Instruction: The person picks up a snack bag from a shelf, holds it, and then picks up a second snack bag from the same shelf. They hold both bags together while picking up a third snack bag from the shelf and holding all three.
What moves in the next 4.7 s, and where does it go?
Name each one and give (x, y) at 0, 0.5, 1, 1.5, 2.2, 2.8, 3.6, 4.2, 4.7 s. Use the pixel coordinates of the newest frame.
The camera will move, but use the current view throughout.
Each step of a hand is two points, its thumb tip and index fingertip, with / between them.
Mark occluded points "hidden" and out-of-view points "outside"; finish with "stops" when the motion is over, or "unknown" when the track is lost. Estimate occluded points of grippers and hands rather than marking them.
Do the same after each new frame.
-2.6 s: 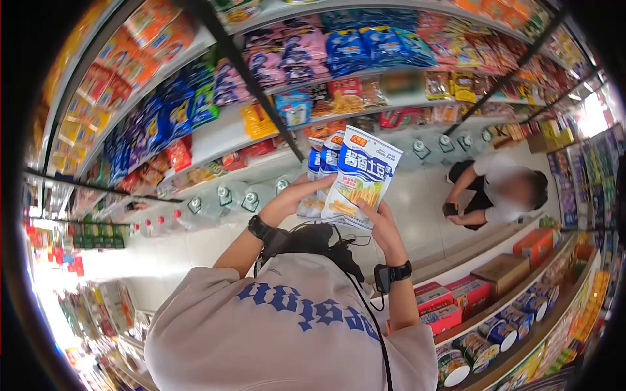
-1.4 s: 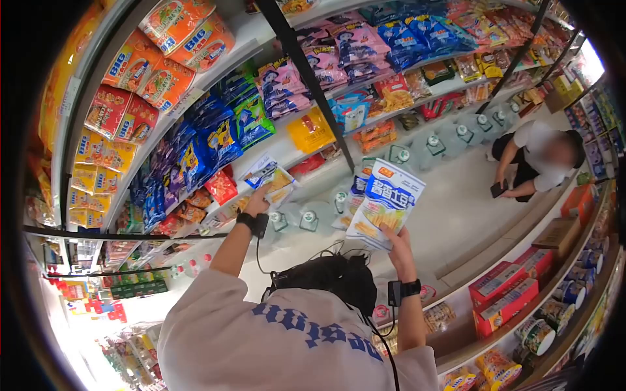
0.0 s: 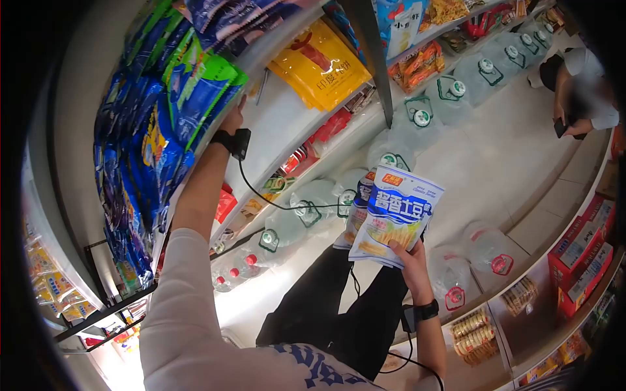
white and blue potato snack bag: (360, 207) (356, 211) (361, 199) (318, 168) (246, 105) (241, 105) stops
white and blue potato snack bag: (394, 217) (389, 216) (394, 210) (376, 184) (373, 204) (379, 201) (215, 158) (220, 149) (228, 135)
left hand: (239, 100)/(234, 90) (242, 82)/(239, 83) (248, 109)/(239, 106) (317, 193)/(314, 178) (236, 113)/(226, 106) (237, 133)/(223, 131) (209, 164)/(196, 159) (212, 150)/(198, 153) (242, 139)/(232, 143)
right hand: (393, 243)/(397, 229) (389, 242)/(392, 228) (392, 235)/(395, 222) (375, 215)/(381, 201) (374, 231)/(379, 219) (378, 229)/(383, 217) (352, 231)/(353, 216) (347, 233)/(348, 219) (347, 236)/(346, 224)

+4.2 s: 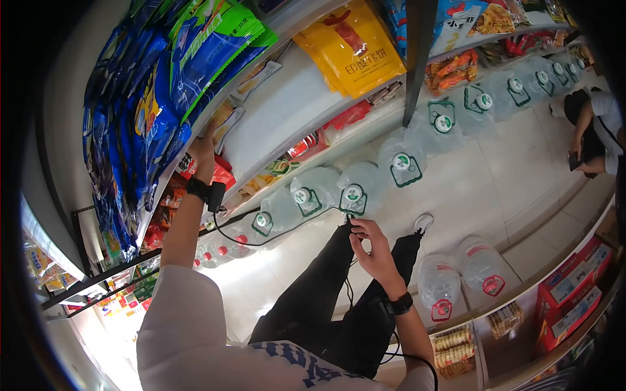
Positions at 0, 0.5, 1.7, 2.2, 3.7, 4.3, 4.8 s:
white and blue potato snack bag: (254, 78) (254, 78) (266, 64) hidden hidden hidden hidden
white and blue potato snack bag: (224, 122) (235, 108) (226, 105) hidden hidden hidden hidden
left hand: (215, 122)/(199, 124) (250, 115)/(238, 118) (274, 70)/(270, 58) (378, 193)/(386, 183) unknown
right hand: (352, 237)/(355, 222) (351, 239)/(352, 226) (380, 236)/(381, 223) (532, 327)/(536, 315) unknown

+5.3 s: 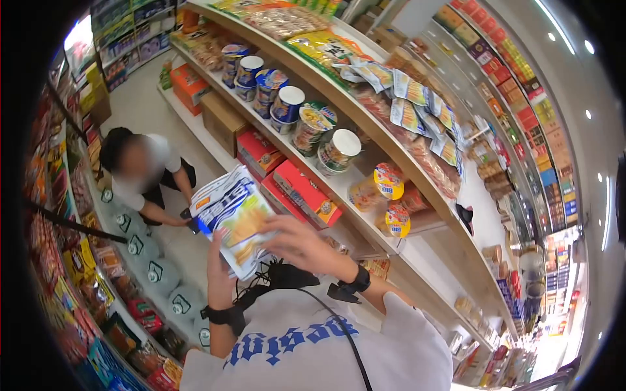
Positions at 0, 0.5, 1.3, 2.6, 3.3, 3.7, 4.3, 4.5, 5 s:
white and blue potato snack bag: (225, 217) (221, 235) (226, 255) outside outside outside outside outside outside
white and blue potato snack bag: (240, 222) (223, 214) (233, 226) outside outside outside outside outside outside
white and blue potato snack bag: (408, 116) (406, 113) (406, 90) (215, 348) outside outside (302, 388) (307, 382) (304, 380)
left hand: (224, 231)/(230, 218) (211, 230)/(201, 220) (219, 249)/(209, 245) outside outside outside outside outside outside
right hand: (277, 254)/(270, 246) (407, 98)/(417, 93) (409, 83)/(415, 82) (244, 372)/(207, 352) outside outside outside outside/(306, 390) outside/(304, 389)

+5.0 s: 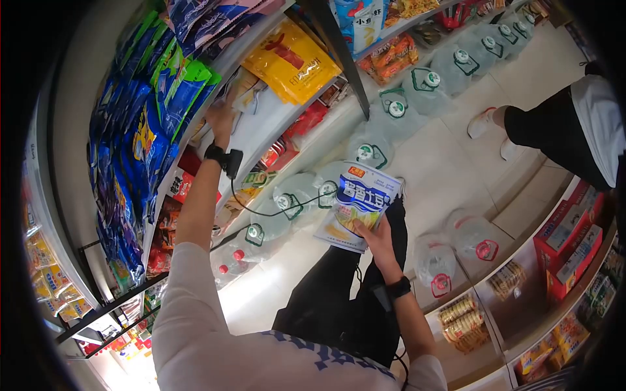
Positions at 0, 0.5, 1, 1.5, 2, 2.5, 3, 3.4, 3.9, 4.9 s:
white and blue potato snack bag: (246, 92) (248, 92) (248, 92) (248, 92) (248, 92) (248, 92) (248, 92) (243, 87) (239, 89) (223, 94)
white and blue potato snack bag: (235, 90) (226, 101) (216, 104) (224, 98) (217, 121) (214, 132) (218, 119) (215, 123) (215, 123) (222, 136)
white and blue potato snack bag: (359, 207) (357, 207) (360, 206) (357, 204) (353, 197) (348, 196) (346, 196) (348, 195) (351, 192) (309, 182)
left hand: (235, 91)/(219, 87) (239, 110)/(223, 105) (228, 110)/(209, 106) (230, 105)/(211, 104) (216, 108)/(200, 108) (217, 137)/(205, 133) (244, 128)/(238, 130) (251, 90)/(244, 94) (234, 84)/(219, 81) (215, 134)/(208, 133)
right hand: (357, 221)/(364, 208) (353, 222)/(359, 207) (357, 220)/(363, 206) (355, 217)/(362, 204) (350, 211)/(356, 199) (345, 210)/(350, 197) (345, 209)/(351, 198) (349, 208)/(355, 196) (350, 205)/(356, 195) (313, 197)/(318, 176)

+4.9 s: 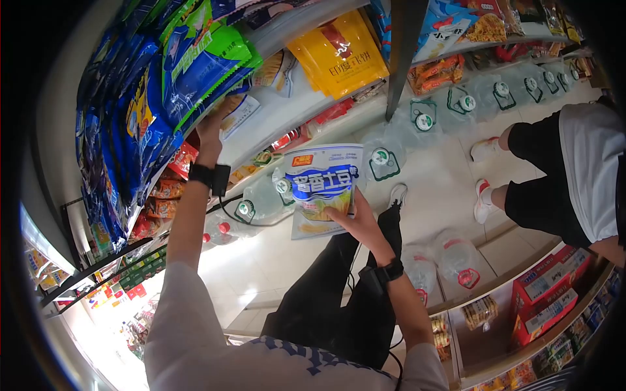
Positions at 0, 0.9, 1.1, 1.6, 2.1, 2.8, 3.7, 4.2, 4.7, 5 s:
white and blue potato snack bag: (235, 111) (224, 109) (222, 117) hidden hidden hidden hidden hidden hidden hidden
white and blue potato snack bag: (326, 191) (334, 200) (338, 199) (314, 183) (273, 105) hidden hidden hidden hidden hidden
left hand: (226, 106)/(218, 102) (225, 111)/(214, 100) (182, 135)/(177, 124) (181, 124)/(173, 119) (244, 124)/(232, 110) (232, 104)/(225, 101) (221, 118)/(219, 116) (213, 127)/(212, 124) (239, 124)/(238, 120) (242, 127)/(233, 116)
right hand: (328, 210)/(337, 185) (333, 218)/(340, 201) (338, 217)/(345, 201) (320, 206)/(327, 188) (281, 96)/(279, 84) (244, 101)/(250, 85) (260, 94)/(262, 81) (260, 83)/(262, 71) (264, 93)/(267, 82) (252, 95)/(256, 76)

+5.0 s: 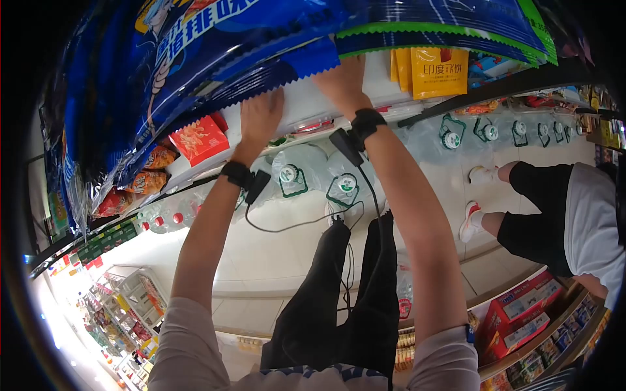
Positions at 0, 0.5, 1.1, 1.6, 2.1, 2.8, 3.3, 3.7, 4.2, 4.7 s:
left hand: (280, 94)/(273, 77) (281, 94)/(268, 82) (274, 88)/(258, 69) (275, 86)/(239, 67) (268, 88)/(237, 72) (274, 81)/(251, 67) (263, 81)/(254, 68) (273, 146)/(266, 122) outside/(472, 377) unknown
right hand: (312, 57)/(324, 37) (317, 64)/(327, 45) (324, 66)/(333, 41) (323, 67)/(332, 38) (320, 70)/(333, 39) (314, 66)/(329, 40) (317, 79)/(321, 57) (466, 259)/(466, 246) unknown

